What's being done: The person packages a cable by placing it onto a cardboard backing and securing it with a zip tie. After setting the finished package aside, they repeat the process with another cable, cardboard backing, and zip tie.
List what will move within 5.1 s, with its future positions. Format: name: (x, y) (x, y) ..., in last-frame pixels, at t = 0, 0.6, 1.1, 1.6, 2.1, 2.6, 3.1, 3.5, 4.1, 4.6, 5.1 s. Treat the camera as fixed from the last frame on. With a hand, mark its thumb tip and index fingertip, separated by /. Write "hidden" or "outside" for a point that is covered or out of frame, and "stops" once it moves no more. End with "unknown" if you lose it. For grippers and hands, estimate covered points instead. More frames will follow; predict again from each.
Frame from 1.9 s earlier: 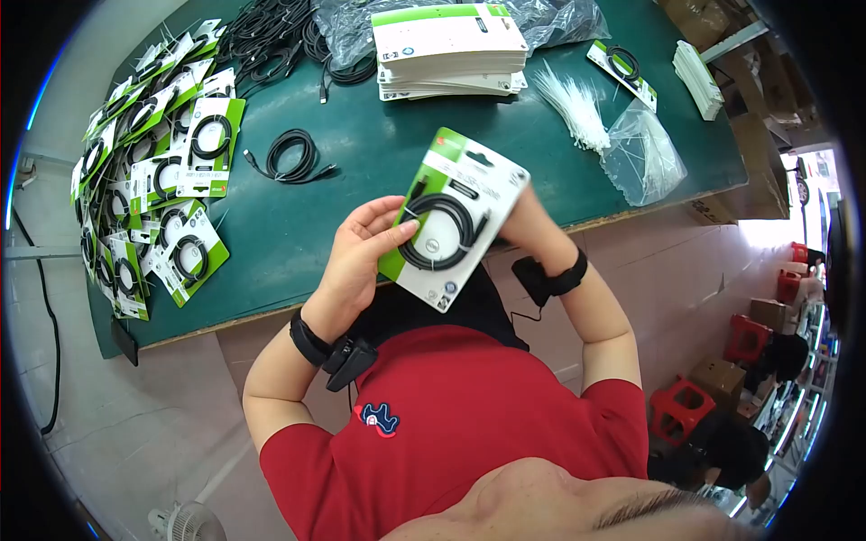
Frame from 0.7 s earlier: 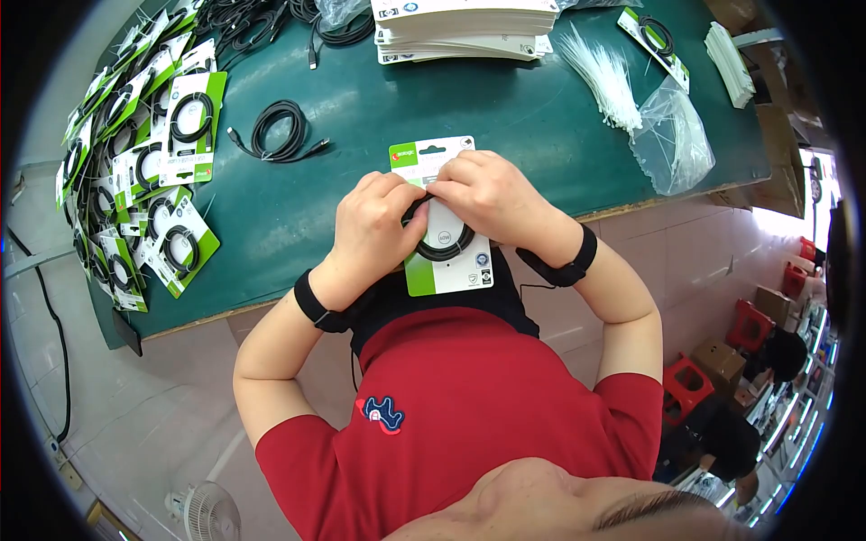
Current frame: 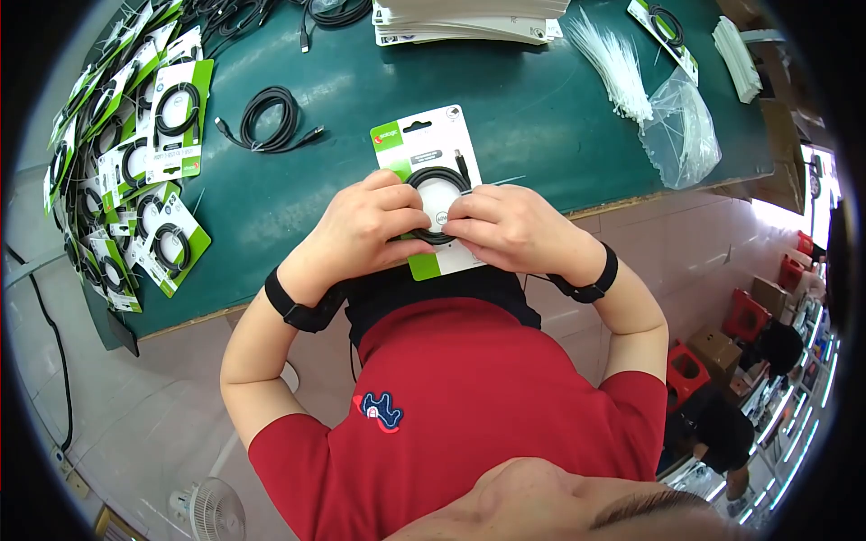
green and white cardboard backing: (430, 193) (428, 190) (431, 192) (429, 194) (456, 197) (481, 278) (446, 225) (460, 242) (452, 247) (456, 263) (459, 263)
coiled black cable: (436, 204) (435, 199) (436, 199) (434, 202) (447, 191) (467, 262) hidden hidden hidden hidden hidden
white zip tie: hidden hidden hidden hidden hidden hidden hidden (664, 106) (557, 170) (523, 169) (512, 179)
left hand: (423, 246)/(421, 226) (425, 240)/(417, 225) (419, 194)/(415, 172) (415, 196)/(415, 170) (400, 207)/(389, 169) (451, 293)/(475, 283) (424, 236)/(418, 204) (444, 217)/(445, 189) (441, 228)/(442, 200) (450, 243)/(450, 212) (459, 248)/(456, 215)
right hand: (470, 240)/(461, 230) (474, 226)/(466, 213) (458, 180)/(451, 159) (466, 227)/(455, 213) (473, 230)/(466, 217) (500, 289)/(486, 278) (633, 110)/(622, 103) (664, 104)/(667, 105) (549, 171)/(560, 171) (533, 146)/(549, 145) (519, 162)/(531, 156)

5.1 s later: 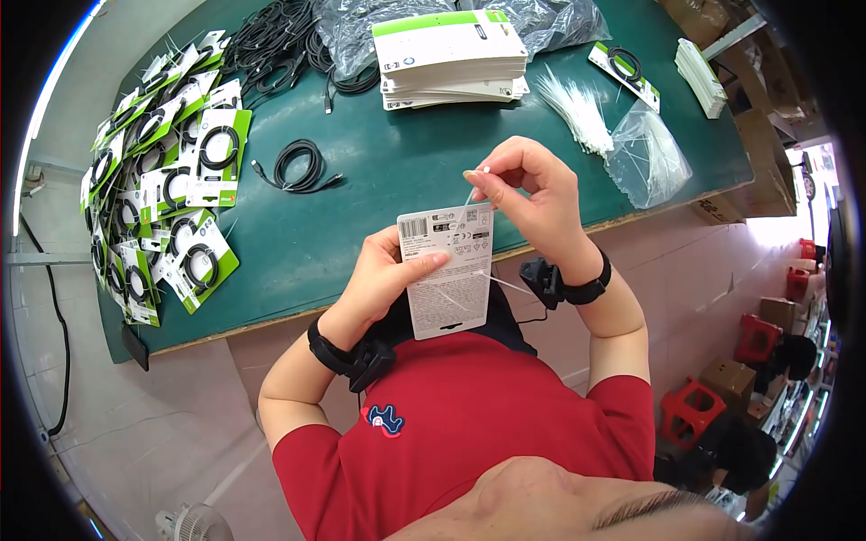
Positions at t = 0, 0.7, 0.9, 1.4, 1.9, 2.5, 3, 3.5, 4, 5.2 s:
green and white cardboard backing: (447, 270) (451, 287) (451, 285) (450, 282) (450, 292) (448, 295) (446, 292) (449, 288) (463, 322) (445, 283)
coiled black cable: hidden hidden hidden hidden hidden hidden hidden hidden (454, 304) (436, 279)
white zip tie: (474, 191) (468, 209) (466, 223) (460, 248) (451, 252) hidden hidden hidden (444, 285) (450, 271)
left hand: (445, 256)/(444, 235) (446, 271)/(452, 249) (444, 270)/(450, 253) (443, 265)/(448, 250) (454, 273)/(454, 255) (453, 272)/(451, 257) (449, 271)/(448, 254) (447, 267)/(447, 254) (442, 340)/(451, 329) (428, 321)/(439, 309)
right hand: (477, 178)/(485, 173) (468, 202)/(471, 193) (465, 217)/(471, 210) (458, 247)/(466, 241) (458, 255)/(461, 245) (461, 266)/(457, 258) (467, 262)/(456, 255) (477, 266)/(457, 260) (489, 264)/(478, 257) (454, 282)/(451, 275)

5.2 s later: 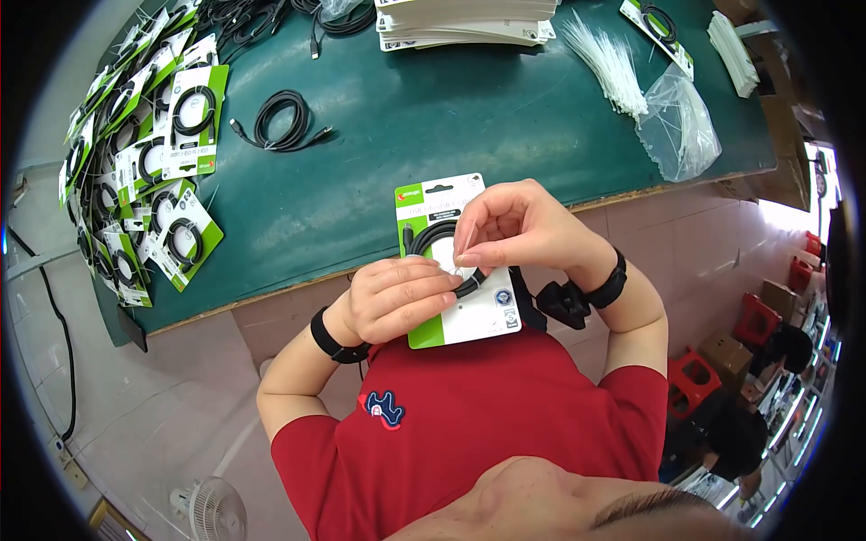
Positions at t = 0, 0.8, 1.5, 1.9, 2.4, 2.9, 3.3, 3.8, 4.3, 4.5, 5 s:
green and white cardboard backing: (456, 261) (454, 262) (451, 262) (451, 263) (451, 270) (461, 257) (454, 252) (447, 237) (427, 201) (430, 203) (444, 222)
white zip tie: (463, 252) (452, 280) (453, 281) (451, 281) (453, 252) (461, 247) (452, 214) (447, 198) (445, 212) (454, 221) (451, 241)
left hand: (436, 306)/(449, 293) (439, 303)/(446, 291) (436, 301)/(445, 289) (434, 300)/(444, 287) (434, 272)/(441, 259) (449, 256)/(443, 232) (449, 229)/(446, 198) (440, 200)/(435, 174) (420, 192)/(405, 176) (422, 200)/(407, 184) (429, 239)/(423, 222)
right hand: (468, 264)/(464, 256) (481, 284)/(467, 276) (479, 278)/(466, 272) (477, 280)/(464, 275) (476, 231)/(461, 234) (481, 241)/(475, 227) (512, 207)/(487, 181) (457, 201)/(455, 173) (464, 238)/(464, 229) (470, 219)/(454, 215) (455, 259)/(443, 250)

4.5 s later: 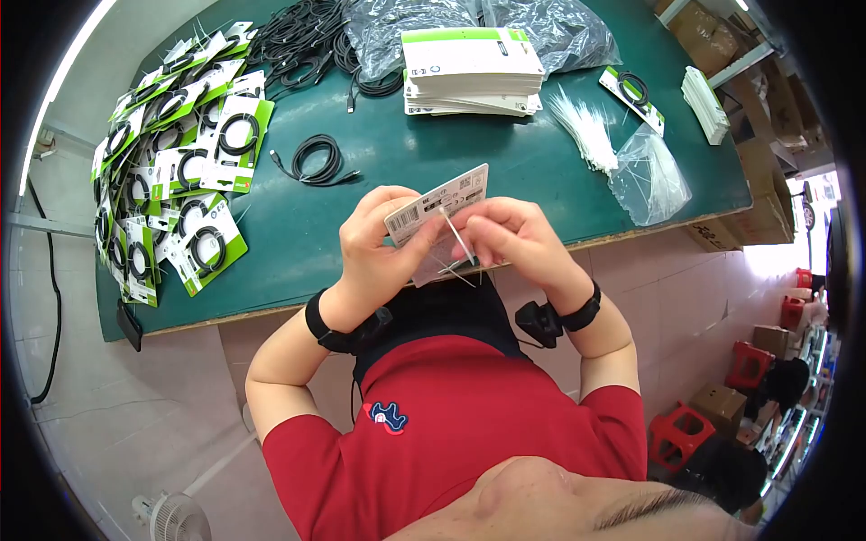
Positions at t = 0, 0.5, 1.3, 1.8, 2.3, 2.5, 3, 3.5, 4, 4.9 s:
green and white cardboard backing: (440, 223) (450, 233) (438, 312) (382, 316) (220, 134) (143, 78) (154, 89) stops
coiled black cable: hidden hidden (431, 303) (382, 311) (219, 130) (143, 77) (154, 87) stops
white zip tie: (457, 235) (454, 251) (436, 373) (384, 349) hidden hidden hidden hidden hidden hidden
coiled black cable: (317, 160) (317, 160) (317, 160) (317, 160) (317, 160) (317, 160) (317, 160) (320, 163) (358, 198) (425, 222)
left hand: (434, 221)/(425, 206) (438, 247)/(436, 229) (419, 347)/(428, 342) (351, 339)/(358, 329) (192, 160)/(197, 146) (137, 107)/(136, 87) (278, 173)/(281, 155) (318, 193)/(324, 171) (323, 219)/(331, 194) (379, 199)/(415, 192)
right hand: (469, 234)/(457, 231) (457, 265)/(447, 258) (470, 303)/(466, 280) (412, 308)/(398, 303) (439, 202)/(437, 190) (469, 192)/(468, 186) (469, 209)/(472, 204) (474, 225)/(478, 222) (463, 225)/(465, 220) (422, 207)/(406, 180)

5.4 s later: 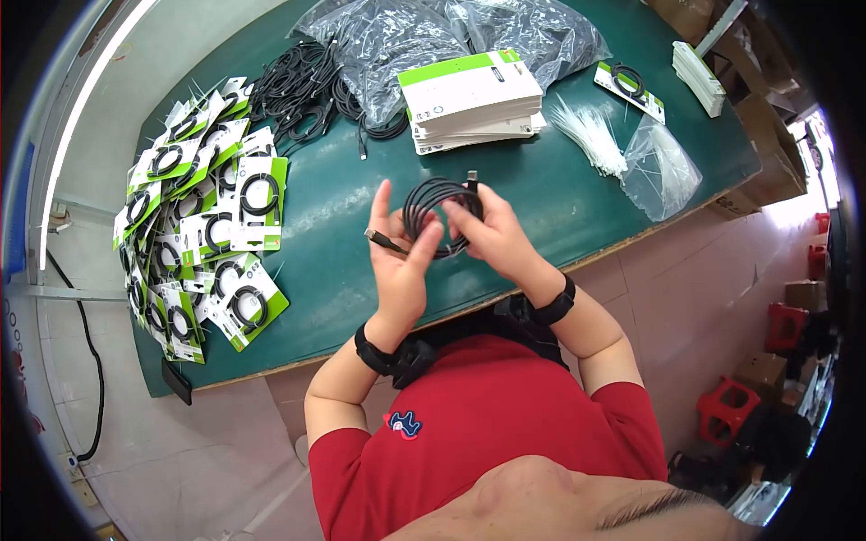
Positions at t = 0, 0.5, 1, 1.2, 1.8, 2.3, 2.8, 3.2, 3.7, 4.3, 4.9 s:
coiled black cable: (440, 218) (449, 215) (456, 220) (456, 220) (444, 234) (451, 228) (432, 214) (447, 237) (451, 236) (454, 231) (460, 216)
left hand: (430, 222)/(407, 186) (413, 202)/(423, 177) (423, 206)/(436, 181) (425, 210)/(436, 186) (415, 207)/(430, 195) (410, 208)/(426, 189) (382, 197)/(403, 179) (411, 210)/(433, 199) (421, 205)/(447, 197) (396, 194)/(434, 195) (392, 193)/(441, 184)
right hand: (454, 201)/(444, 197) (499, 173)/(467, 181) (498, 168)/(466, 174) (482, 173)/(458, 182) (456, 201)/(444, 194) (490, 182)/(452, 187) (509, 169)/(487, 206) (475, 184)/(466, 214) (460, 192)/(450, 209) (469, 193)/(464, 219) (491, 183)/(474, 206)

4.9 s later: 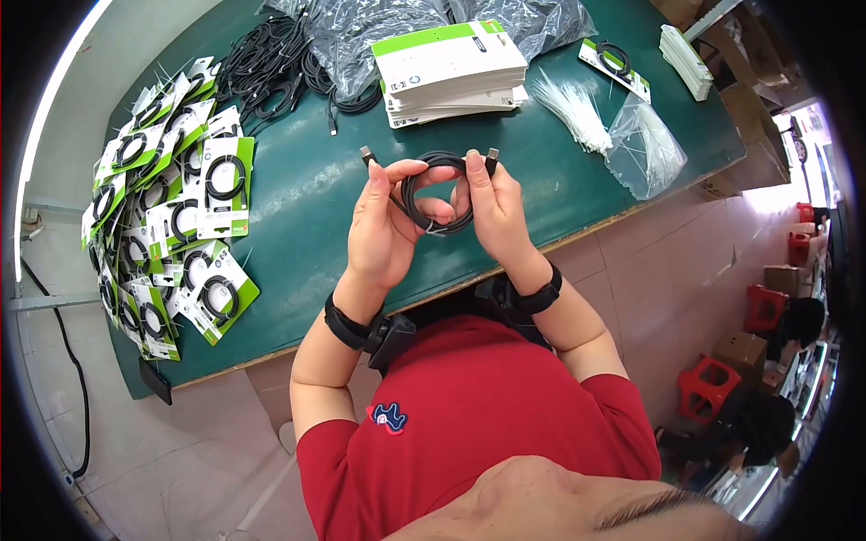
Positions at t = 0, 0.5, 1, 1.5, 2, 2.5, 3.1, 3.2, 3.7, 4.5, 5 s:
coiled black cable: (438, 192) (438, 213) (442, 219) (426, 222) (473, 236) (557, 184) (500, 181) (462, 210) (446, 248) stops
green and white cardboard backing: (448, 55) (448, 55) (448, 55) (448, 55) (448, 55) (453, 53) (458, 230) (452, 243) (449, 250) (456, 245) (466, 248)
left hand: (364, 168)/(419, 158) (396, 178)/(431, 167) (424, 183)/(445, 175) (405, 175)/(427, 179) (481, 180)/(499, 196) (437, 86)/(449, 59) (434, 259)/(449, 243) (437, 270)/(450, 257) (444, 288)/(450, 276) stops
right hand: (474, 156)/(453, 182) (458, 170)/(447, 195) (460, 176)/(453, 210) (483, 205)/(479, 186) (518, 264)/(504, 258) (565, 217)/(567, 205) (518, 210)/(519, 195) (483, 236)/(477, 222) (474, 269)/(468, 255) (473, 275)/(469, 261) (543, 157)/(545, 149)

